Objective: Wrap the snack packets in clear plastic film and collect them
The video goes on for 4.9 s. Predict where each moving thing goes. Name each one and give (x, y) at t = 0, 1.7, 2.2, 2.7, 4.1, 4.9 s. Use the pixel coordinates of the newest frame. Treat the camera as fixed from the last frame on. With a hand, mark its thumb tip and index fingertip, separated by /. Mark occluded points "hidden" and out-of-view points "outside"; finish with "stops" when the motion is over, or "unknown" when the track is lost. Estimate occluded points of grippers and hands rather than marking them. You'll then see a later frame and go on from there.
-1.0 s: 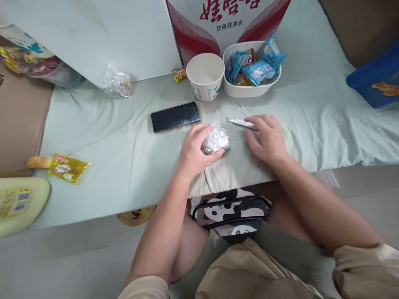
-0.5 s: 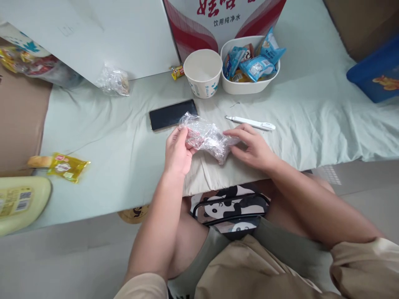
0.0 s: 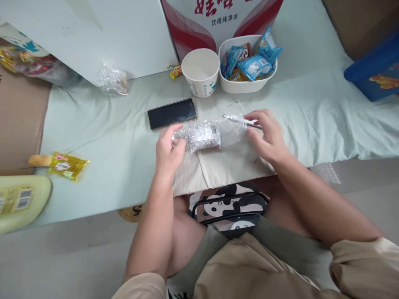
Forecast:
white and blue snack packet: (204, 137) (227, 144) (191, 149) (212, 147) (255, 45) (255, 45)
clear plastic film: (212, 135) (220, 165) (224, 188) (229, 192) (191, 162) (208, 145)
left hand: (182, 140)/(182, 128) (212, 156)/(207, 151) (183, 144)/(198, 140) (199, 139)/(209, 146) (151, 130)/(151, 136) (176, 145)/(173, 146)
right hand: (246, 130)/(242, 120) (219, 161)/(226, 138) (216, 182)/(218, 125) (223, 164)/(222, 140) (221, 187)/(218, 183) (236, 127)/(239, 140)

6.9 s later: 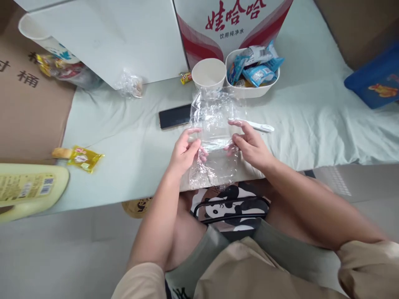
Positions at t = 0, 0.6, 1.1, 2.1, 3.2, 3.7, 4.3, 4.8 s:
clear plastic film: (216, 137) (217, 155) (216, 143) (218, 133) hidden hidden hidden hidden
brown snack packet: (132, 85) (132, 85) (132, 85) (132, 85) (132, 85) (132, 85) (150, 101) (223, 132)
clear plastic film: (129, 83) (129, 83) (129, 83) (129, 83) (129, 83) (129, 83) (145, 99) (222, 131)
left hand: (202, 141)/(202, 136) (203, 141)/(198, 142) (207, 142)/(206, 139) (207, 142)/(203, 139) (206, 139)/(206, 146) (204, 141)/(201, 148) (190, 144)/(191, 151) (226, 140)/(221, 131)
right hand: (228, 135)/(223, 130) (223, 147)/(225, 131) (221, 138)/(222, 140) (229, 133)/(236, 135) (198, 66)/(203, 71) (153, 82)/(145, 73) (148, 103)/(158, 99) (225, 142)/(226, 120)

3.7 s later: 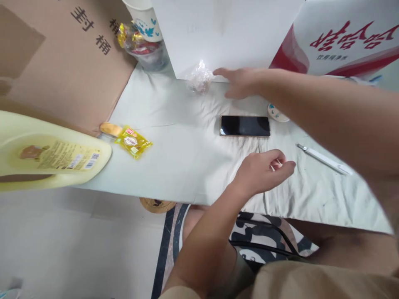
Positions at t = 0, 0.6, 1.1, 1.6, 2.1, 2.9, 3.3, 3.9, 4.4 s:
brown snack packet: (200, 79) (248, 103) (320, 161) (308, 145) (293, 141) (297, 158) (301, 168) (298, 166) (309, 172)
clear plastic film: (199, 76) (247, 100) (319, 160) (307, 143) (291, 139) (294, 157) (294, 165) (286, 168) (296, 172)
left hand: (297, 166)/(284, 170) (290, 167)/(280, 173) (322, 172)/(303, 155) (315, 156)/(288, 140) (303, 153)/(271, 138) (297, 165)/(288, 150) (280, 149)/(267, 145) (271, 171)/(273, 161) (278, 159)/(275, 163)
right hand: (230, 80)/(224, 70) (247, 105)/(258, 104) (310, 171)/(322, 148) (325, 167)/(318, 152) (330, 165)/(308, 170) (322, 165)/(314, 153) (309, 175)/(307, 168) (308, 174)/(301, 167) (310, 184)/(300, 180)

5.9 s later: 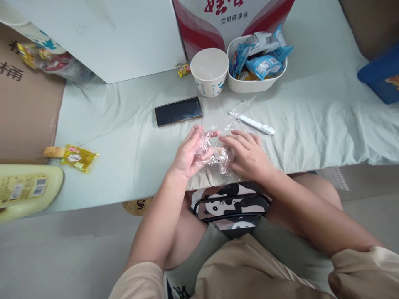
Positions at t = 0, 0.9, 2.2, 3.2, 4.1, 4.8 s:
brown snack packet: (221, 154) (263, 46) (242, 72) stops
clear plastic film: (213, 149) (206, 149) (212, 155) (226, 166) (200, 135) (217, 157)
left hand: (202, 123)/(203, 131) (171, 122)/(167, 132) (187, 143)/(183, 130) (188, 164)/(186, 161) (185, 133)/(196, 130) (197, 150)/(199, 151)
right hand: (231, 157)/(218, 139) (255, 71)/(265, 41) (220, 171)/(214, 150) (261, 150)/(260, 143) (198, 144)/(214, 145) (232, 132)/(226, 126)

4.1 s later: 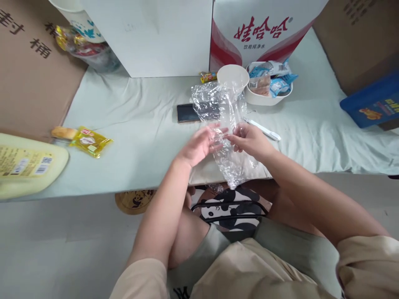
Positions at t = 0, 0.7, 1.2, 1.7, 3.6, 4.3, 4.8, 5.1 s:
clear plastic film: (224, 129) (234, 152) (230, 138) (232, 149) hidden hidden hidden hidden
white tub of snack packets: (269, 86) (269, 86) (269, 86) (269, 86) (269, 86) (269, 86) (269, 81) (273, 78)
left hand: (215, 123)/(220, 125) (218, 143)/(218, 145) (224, 138)/(224, 135) (223, 144)/(222, 145) (225, 133)/(224, 138) (229, 138)/(228, 143) (230, 136)/(229, 141) (236, 136)/(235, 141)
right hand: (222, 136)/(234, 140) (250, 130)/(242, 126) (236, 140)/(232, 133) (248, 139)/(247, 137) unknown

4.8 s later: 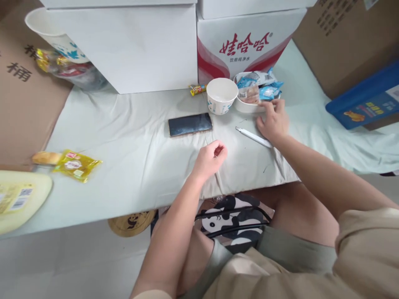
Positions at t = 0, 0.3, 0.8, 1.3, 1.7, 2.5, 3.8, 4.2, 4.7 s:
white tub of snack packets: (257, 93) (260, 91) (309, 80) (291, 38) stops
clear tub of yellow and red snacks: (72, 71) (72, 71) (72, 71) (72, 71) (72, 71) (66, 78) hidden (270, 87) (251, 82)
left hand: (225, 150)/(224, 155) (231, 149)/(230, 154) (232, 150)/(231, 153) (227, 152)/(228, 156) (223, 154)/(227, 153) (199, 158)/(200, 166) (213, 161)/(219, 159) (223, 151)/(226, 154) (224, 146)/(226, 150)
right hand: (258, 117)/(259, 106) (262, 110)/(262, 109) (302, 112)/(300, 109) (278, 97)/(284, 92) (253, 90)/(258, 96) (81, 85)/(82, 82) unknown

